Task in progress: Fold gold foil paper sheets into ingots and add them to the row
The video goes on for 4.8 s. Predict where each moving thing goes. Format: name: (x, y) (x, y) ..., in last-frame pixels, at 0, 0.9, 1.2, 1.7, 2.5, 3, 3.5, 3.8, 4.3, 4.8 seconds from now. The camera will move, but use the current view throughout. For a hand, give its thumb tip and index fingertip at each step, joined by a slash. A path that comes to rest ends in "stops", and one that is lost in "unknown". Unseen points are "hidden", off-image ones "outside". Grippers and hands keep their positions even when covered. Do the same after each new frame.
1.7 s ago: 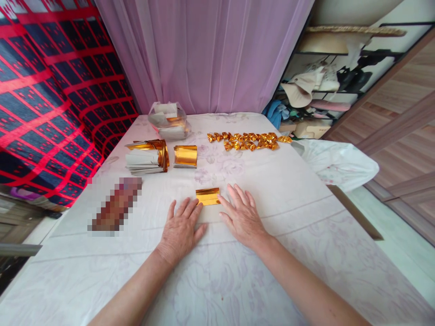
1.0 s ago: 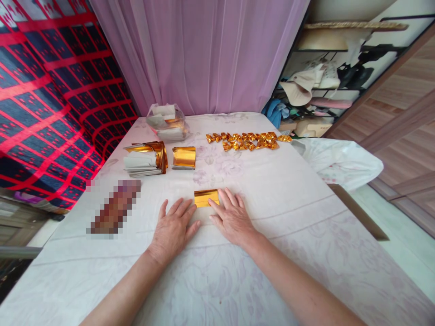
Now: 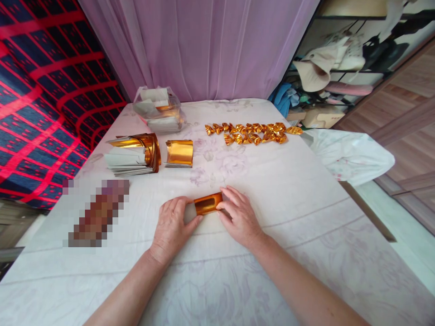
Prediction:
gold foil paper sheet with white backing: (207, 205) (208, 208) (211, 205) (214, 223) (216, 214) (215, 212) (216, 211) (216, 209) (214, 205) (214, 203)
left hand: (197, 214)/(193, 203) (196, 215)/(196, 208) (195, 214)/(194, 203) (197, 217)/(194, 207) (213, 236)/(213, 216) (215, 238)/(210, 215) (212, 232)/(211, 214) (208, 225)/(211, 213) (207, 227)/(208, 204) (220, 244)/(221, 219)
right hand: (221, 209)/(217, 210) (220, 209)/(216, 210) (224, 208)/(222, 198) (225, 211)/(227, 188) (227, 206)/(225, 187) (225, 206)/(223, 208) (230, 207)/(221, 209) (237, 221)/(223, 214) (225, 212)/(226, 216) (224, 209)/(226, 214)

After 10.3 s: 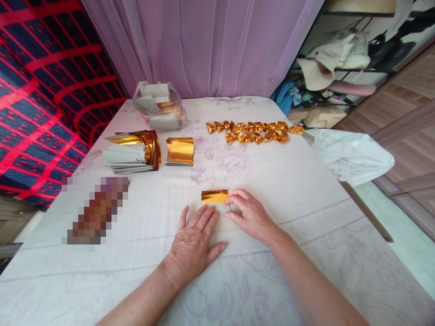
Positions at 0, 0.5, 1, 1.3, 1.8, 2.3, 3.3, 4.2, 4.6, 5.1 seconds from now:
left hand: (226, 244)/(219, 214) (225, 243)/(219, 213) (225, 243)/(223, 216) (224, 243)/(222, 217) (218, 242)/(217, 218) (210, 243)/(208, 219) (217, 241)/(213, 215) (205, 235)/(207, 217) stops
right hand: (229, 211)/(226, 206) (238, 203)/(232, 201) (227, 211)/(222, 213) (226, 211)/(221, 213) (227, 211)/(222, 213) (227, 211)/(222, 214) (220, 212)/(221, 213) (231, 212)/(224, 211) (228, 206)/(226, 197) (228, 207)/(226, 203)

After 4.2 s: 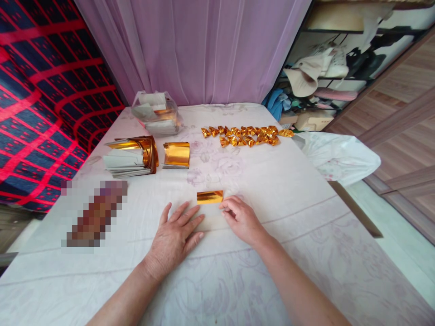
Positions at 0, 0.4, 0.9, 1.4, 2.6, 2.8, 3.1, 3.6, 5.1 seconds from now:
gold foil paper sheet with white backing: (210, 202) (211, 202) (211, 203) (211, 204) (212, 210) (212, 210) (212, 211) (212, 213) (209, 205)
left hand: (201, 234)/(203, 218) (201, 232)/(203, 217) (201, 232)/(206, 218) (195, 227)/(199, 220) (198, 231)/(202, 225) (199, 231)/(202, 225) (199, 232)/(202, 225) (198, 232)/(202, 224) (208, 217)/(208, 213)
right hand: (226, 212)/(219, 211) (223, 206)/(221, 198) (223, 207)/(221, 204) (225, 212)/(222, 215) (228, 205)/(226, 198) (226, 206)/(223, 199) (227, 205)/(224, 203) (227, 203)/(226, 205) (224, 214)/(216, 207)

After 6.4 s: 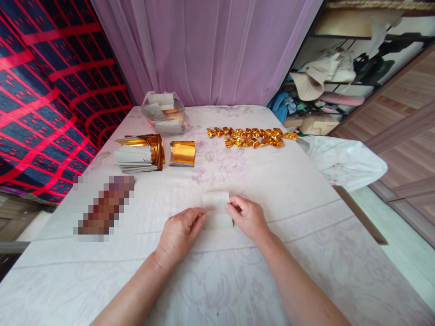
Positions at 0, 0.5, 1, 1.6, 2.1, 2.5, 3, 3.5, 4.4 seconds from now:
left hand: (203, 217)/(207, 212) (213, 233)/(218, 213) (214, 233)/(218, 213) (212, 228)/(215, 216) (206, 213)/(209, 209) (208, 216)/(214, 208) (224, 237)/(224, 216) stops
right hand: (228, 204)/(227, 207) (232, 204)/(227, 198) (240, 218)/(223, 212) (230, 216)/(224, 218) (228, 208)/(231, 217) stops

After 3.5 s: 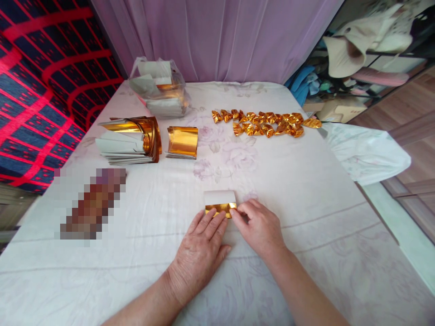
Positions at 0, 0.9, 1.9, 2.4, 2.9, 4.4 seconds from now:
left hand: (230, 244)/(229, 219) (230, 243)/(229, 218) (230, 242)/(229, 219) (230, 242)/(228, 217) (226, 238)/(228, 215) (211, 228)/(212, 208)
right hand: (235, 207)/(239, 218) (234, 207)/(239, 216) (235, 213)/(237, 213) (242, 207)/(237, 207) (227, 203)/(224, 206) (215, 202)/(225, 199)

